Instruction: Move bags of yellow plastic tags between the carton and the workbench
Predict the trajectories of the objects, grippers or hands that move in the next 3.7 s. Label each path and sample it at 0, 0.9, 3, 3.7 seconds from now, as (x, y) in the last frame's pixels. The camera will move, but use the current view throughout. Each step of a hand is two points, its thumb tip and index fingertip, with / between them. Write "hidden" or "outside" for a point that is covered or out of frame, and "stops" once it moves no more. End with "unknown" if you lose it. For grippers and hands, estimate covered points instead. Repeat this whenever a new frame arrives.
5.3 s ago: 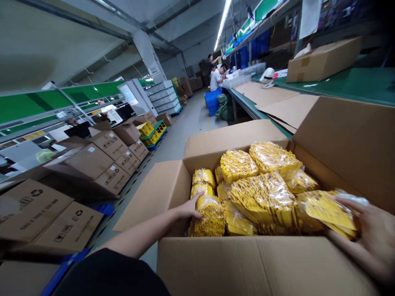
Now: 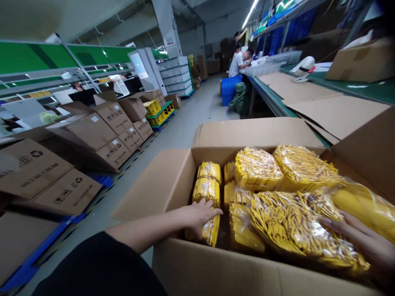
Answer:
cardboard carton: (268, 218) (268, 218) (264, 244) (279, 257)
bag of yellow tags: (364, 208) (383, 232) hidden hidden
large bag of yellow tags: (301, 228) (306, 219) (291, 224) (291, 224)
left hand: (201, 242)/(221, 212) (261, 214)/(263, 198) (203, 270)/(204, 243) (144, 283)/(157, 259)
right hand: (324, 212)/(321, 205) (386, 205)/(382, 197) (387, 261)/(368, 227) unknown

